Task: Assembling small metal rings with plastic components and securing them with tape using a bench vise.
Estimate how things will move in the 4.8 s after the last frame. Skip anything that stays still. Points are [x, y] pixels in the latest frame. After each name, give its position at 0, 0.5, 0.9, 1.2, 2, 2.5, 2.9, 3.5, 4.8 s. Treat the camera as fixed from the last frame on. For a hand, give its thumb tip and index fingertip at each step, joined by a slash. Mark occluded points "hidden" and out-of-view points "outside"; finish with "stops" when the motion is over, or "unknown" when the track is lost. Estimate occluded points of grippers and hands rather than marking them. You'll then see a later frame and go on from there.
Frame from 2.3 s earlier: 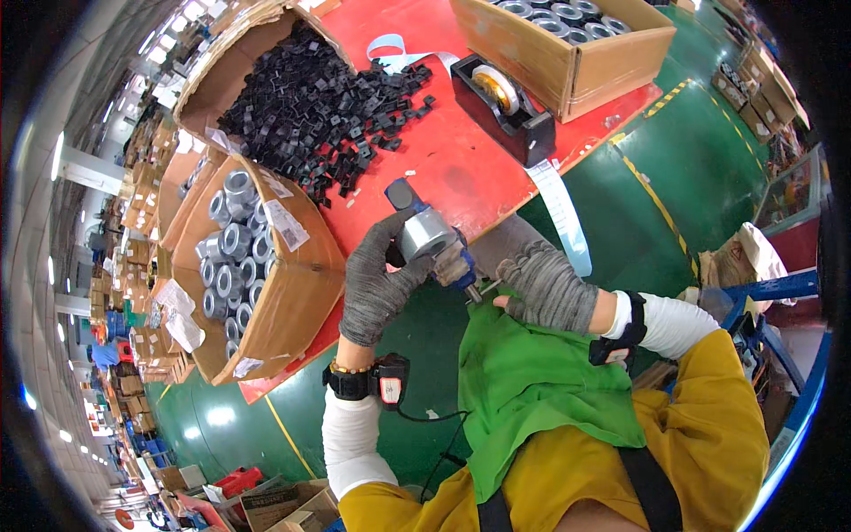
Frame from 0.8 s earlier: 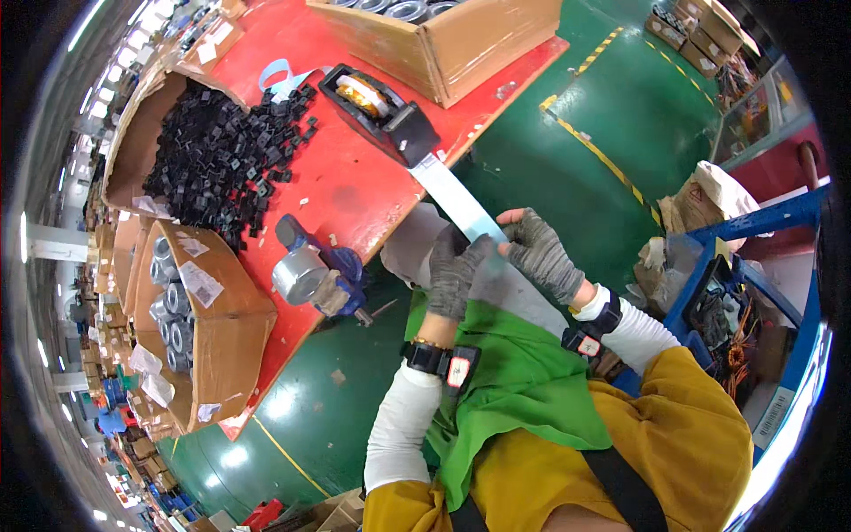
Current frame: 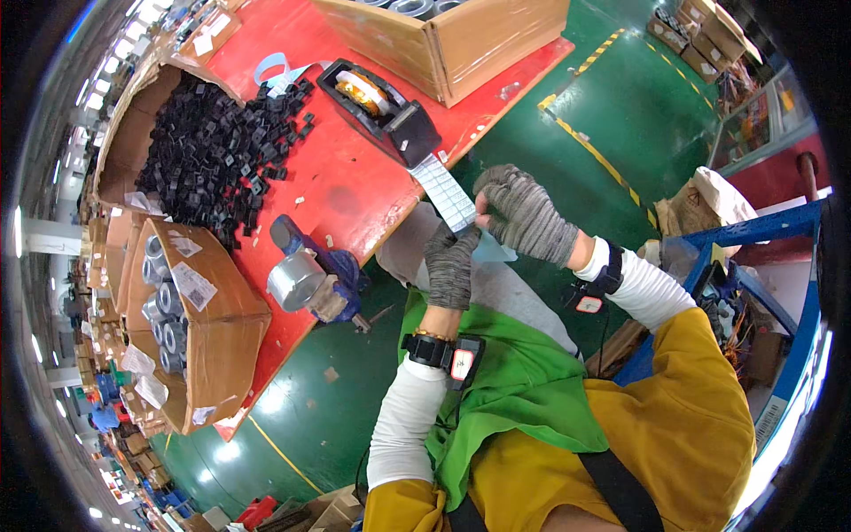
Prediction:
black plastic bracket: hidden hidden hidden hidden [233, 242] [286, 281] [288, 291] [261, 282] [276, 283]
light blue label strip: [448, 197] [448, 196] [461, 216] stops
left hand: [478, 227]/[471, 212] [474, 226]/[475, 212] [469, 353]/[468, 309] [224, 245]/[224, 236] [217, 224]/[227, 241] [275, 252]/[294, 276] [296, 292]/[302, 275] [273, 283]/[280, 272] [407, 222]/[463, 247]
right hand: [482, 221]/[483, 205] [481, 219]/[485, 206] [507, 227]/[512, 215] [506, 227]/[512, 217] [323, 232]/[334, 213] [300, 296]/[295, 276] [305, 300]/[295, 272] [275, 313]/[261, 297] [391, 104]/[398, 86]

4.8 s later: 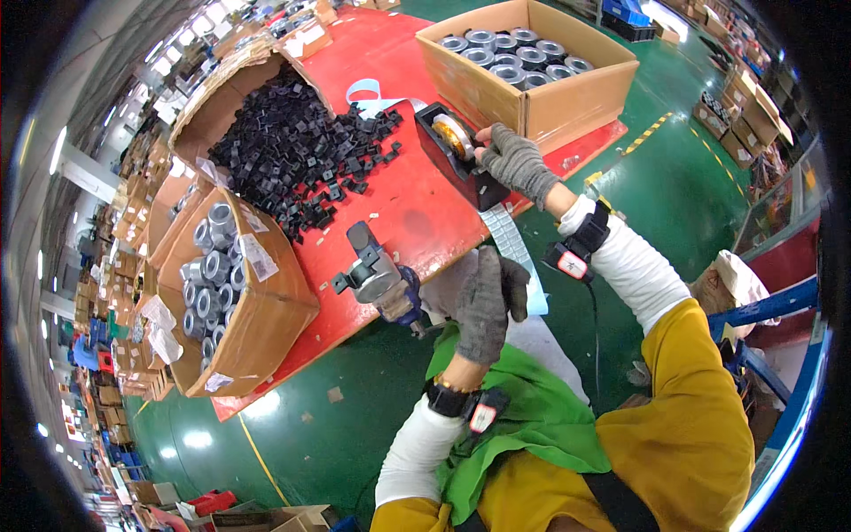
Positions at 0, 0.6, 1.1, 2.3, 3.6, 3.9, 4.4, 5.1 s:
piece of clear tape: hidden [533, 224] [545, 243] [403, 320] [412, 310] [401, 303] [384, 268] [365, 251]
left hand: [482, 248]/[519, 280] [464, 173]/[511, 185] [481, 167]/[512, 181] [300, 262]/[362, 249] [430, 342]/[434, 347] [433, 336]/[437, 347] [400, 329]/[409, 340] [341, 244]/[351, 244]
right hand: [476, 151]/[482, 138] [575, 274]/[585, 265] [572, 275]/[580, 267] [455, 388]/[449, 369] [457, 360]/[457, 347] [420, 327]/[420, 315] [423, 295]/[384, 291] [440, 291]/[411, 305]

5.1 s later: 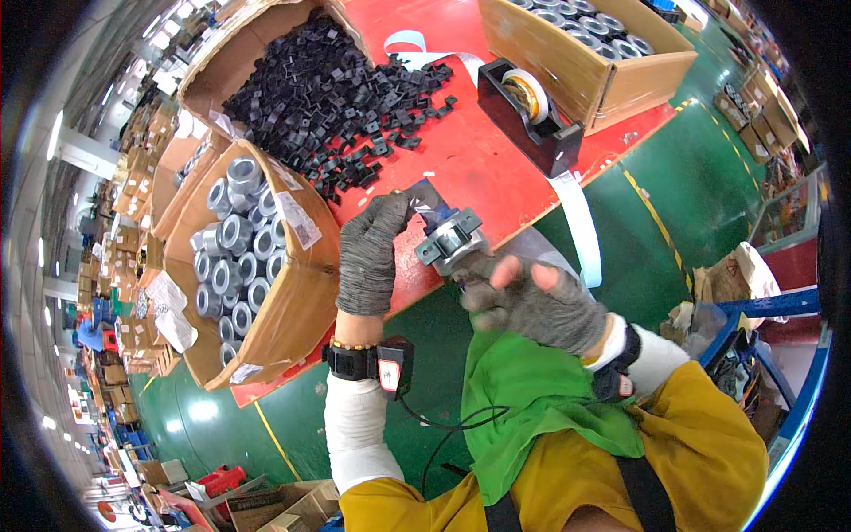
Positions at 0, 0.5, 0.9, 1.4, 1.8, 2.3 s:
silver metal ring: [457, 247] [457, 247] [457, 247] [461, 245] [459, 254] [512, 212]
black plastic bracket: [447, 237] [447, 237] [447, 237] [454, 232] [458, 242] [502, 183]
piece of clear tape: [428, 215] [420, 210] [447, 234] hidden hidden hidden
metal vise handle: [506, 308] [506, 308] [501, 305] [495, 301] [491, 298] hidden
left hand: [400, 206]/[410, 206] [403, 191]/[411, 182] [386, 197]/[399, 183] [459, 250]/[443, 213] [446, 239]/[429, 221] [509, 194]/[469, 160]
right hand: [544, 266]/[506, 281] [434, 219]/[434, 211] [471, 266]/[464, 248] [508, 279]/[505, 263] [492, 329]/[494, 308] [512, 274]/[502, 176]

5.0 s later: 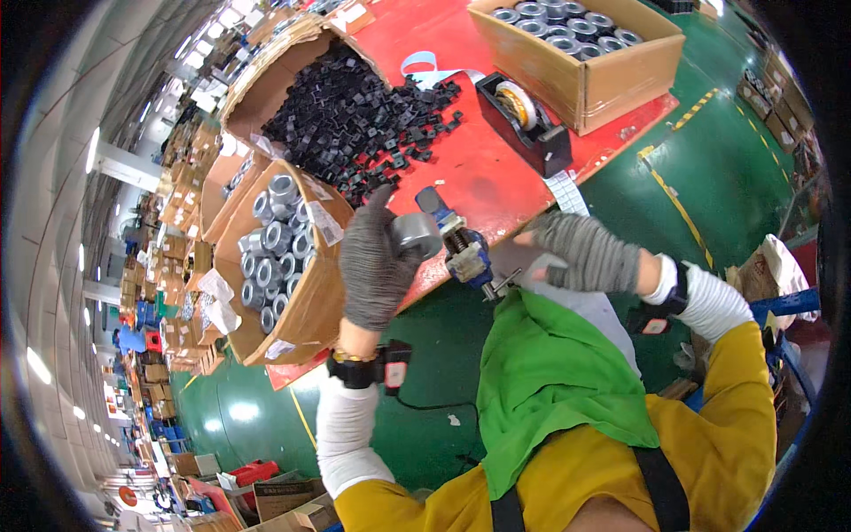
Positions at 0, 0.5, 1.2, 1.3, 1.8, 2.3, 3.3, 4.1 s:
silver metal ring: [415, 235] [444, 234] stops
light blue label strip: [568, 196] [568, 196] [568, 196] [568, 196] [576, 218] [577, 201] [567, 221] [567, 221]
left hand: [411, 242]/[386, 189] [451, 246]/[414, 189] [489, 297]/[485, 260] [531, 325]/[537, 293] [570, 261]/[559, 243] [574, 247]/[570, 240] [377, 206]/[374, 202] [356, 214]/[380, 225]
right hand: [541, 274]/[528, 241] [522, 286]/[512, 256] [529, 299]/[525, 276] [561, 269]/[565, 251] [596, 259]/[597, 231] [584, 239]/[588, 223] [592, 247]/[598, 238] [518, 230]/[523, 218]

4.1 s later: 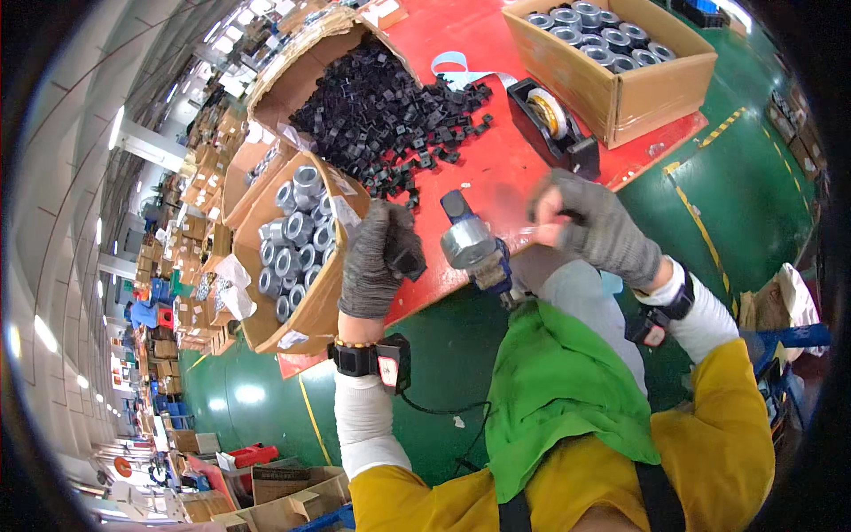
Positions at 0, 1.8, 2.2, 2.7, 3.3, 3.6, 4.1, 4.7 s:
black plastic bracket: [406, 255] [457, 284] [463, 287] [481, 290] [451, 237] [455, 231] stops
left hand: [378, 213]/[402, 226] [437, 226]/[464, 243] [442, 235]/[467, 240] [450, 260]/[484, 256] [421, 236]/[427, 235] [395, 259]/[407, 258] [559, 197]/[592, 207] [556, 134]/[598, 158]
right hand: [542, 244]/[547, 232] [477, 296]/[486, 283] [473, 305]/[479, 260] [500, 337]/[492, 316] [464, 208]/[470, 209] [512, 183]/[515, 184] [567, 128]/[571, 111] [659, 272]/[667, 262]

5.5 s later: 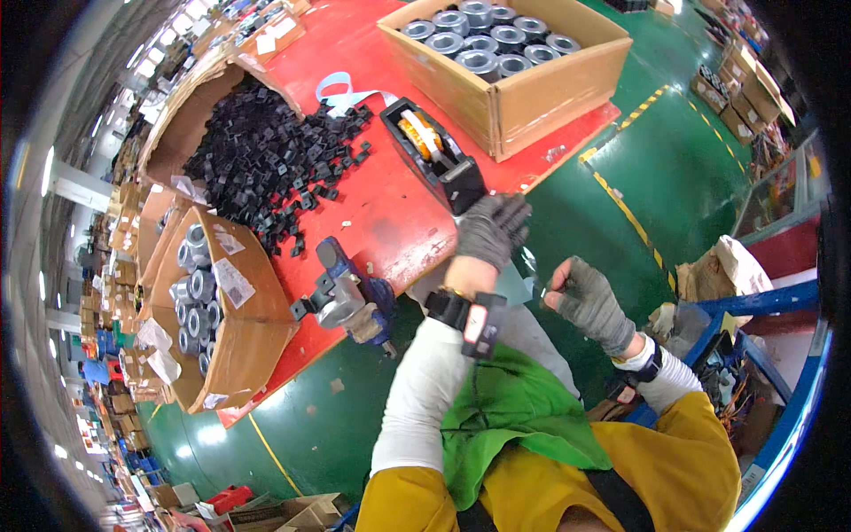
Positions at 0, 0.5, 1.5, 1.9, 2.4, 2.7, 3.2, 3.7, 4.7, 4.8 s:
piece of clear tape: [529, 263] [379, 357] [367, 343] [373, 343] [369, 334] [354, 321] [330, 296] [323, 284] [324, 268] [324, 269]
left hand: [497, 194]/[503, 191] [251, 299]/[334, 253] [277, 284]/[331, 250] [347, 348]/[358, 341] [410, 352]/[412, 361] [409, 346]/[414, 356] [379, 346]/[387, 349] [329, 268]/[338, 267] [334, 283]/[337, 266] [336, 279]/[338, 261]
right hand: [553, 300]/[561, 288] [475, 397]/[475, 381] [424, 391]/[433, 382] [427, 380]/[436, 373] [421, 353]/[424, 338] [374, 331]/[380, 326] [399, 324]/[369, 320] [384, 313]/[358, 321] [357, 226]/[371, 241] [356, 228]/[371, 242]

